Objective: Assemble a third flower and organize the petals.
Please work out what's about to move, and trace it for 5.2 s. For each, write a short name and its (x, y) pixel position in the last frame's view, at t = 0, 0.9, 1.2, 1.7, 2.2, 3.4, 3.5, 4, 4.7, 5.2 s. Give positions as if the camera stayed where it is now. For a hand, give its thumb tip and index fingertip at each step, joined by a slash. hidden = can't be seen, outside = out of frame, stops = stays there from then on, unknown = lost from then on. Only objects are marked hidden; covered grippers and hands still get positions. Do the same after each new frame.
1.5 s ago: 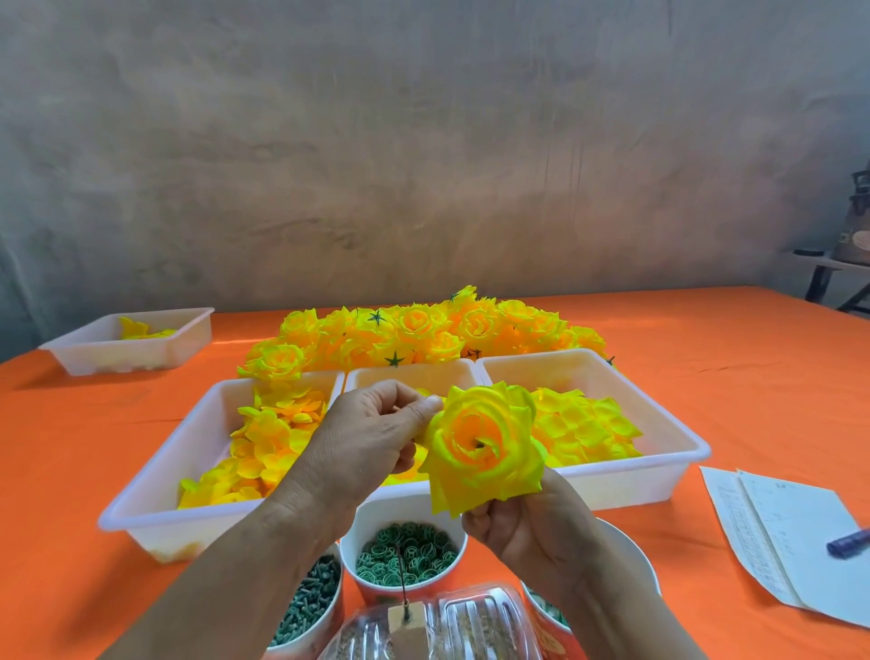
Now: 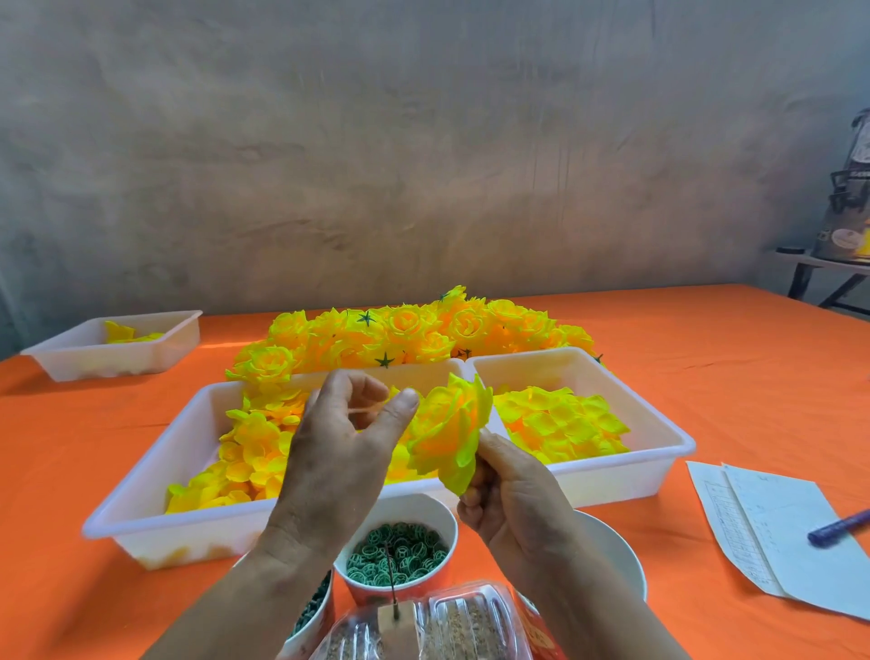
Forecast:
yellow artificial rose: (450, 431) (445, 424) (444, 428) (460, 402) (463, 421) (501, 412) (500, 414) (478, 434) (506, 420) (481, 419)
left hand: (413, 383)/(395, 395) (407, 429)/(408, 449) (415, 429)/(413, 443) (417, 408)/(433, 436) (425, 426)/(422, 420) (434, 413)/(435, 427) (466, 426)/(452, 435) (453, 449)/(456, 424) (424, 438)/(425, 416) (434, 434)/(440, 423)
right hand: (468, 429)/(471, 455) (469, 417)/(469, 457) (479, 423)/(479, 458) (485, 412)/(486, 449) (490, 419)/(487, 442) (514, 414)/(489, 400) (505, 417)/(481, 401) (472, 434)/(452, 434) (490, 444)/(488, 423) (463, 442)/(451, 425)

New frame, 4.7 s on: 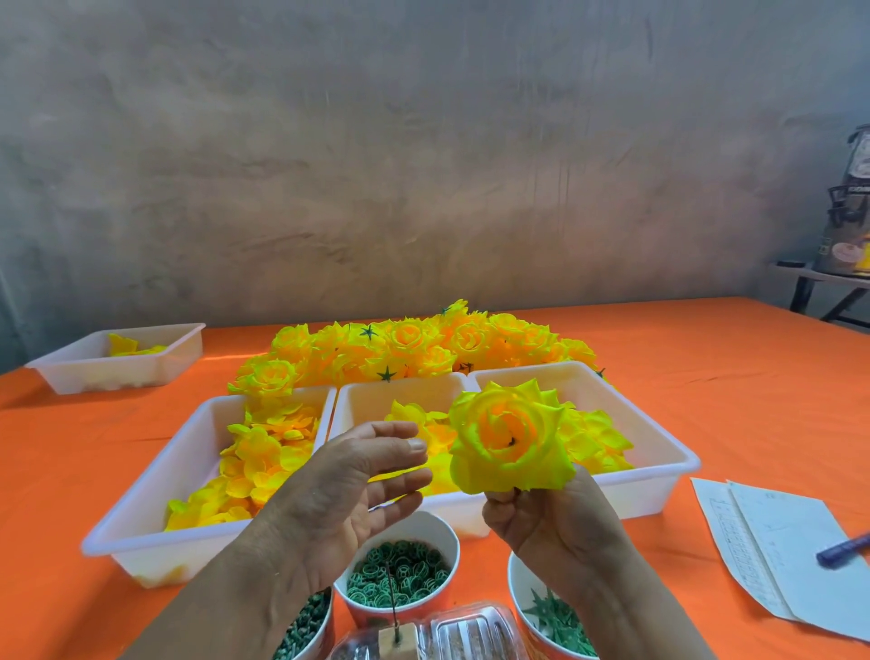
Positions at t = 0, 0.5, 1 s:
yellow artificial rose: (508, 438) (483, 437) (437, 438)
left hand: (426, 457)/(427, 434) (436, 453)/(442, 441) (405, 453)/(414, 436)
right hand: (492, 462)/(490, 441) (465, 460)/(453, 442) (433, 457)/(422, 445)

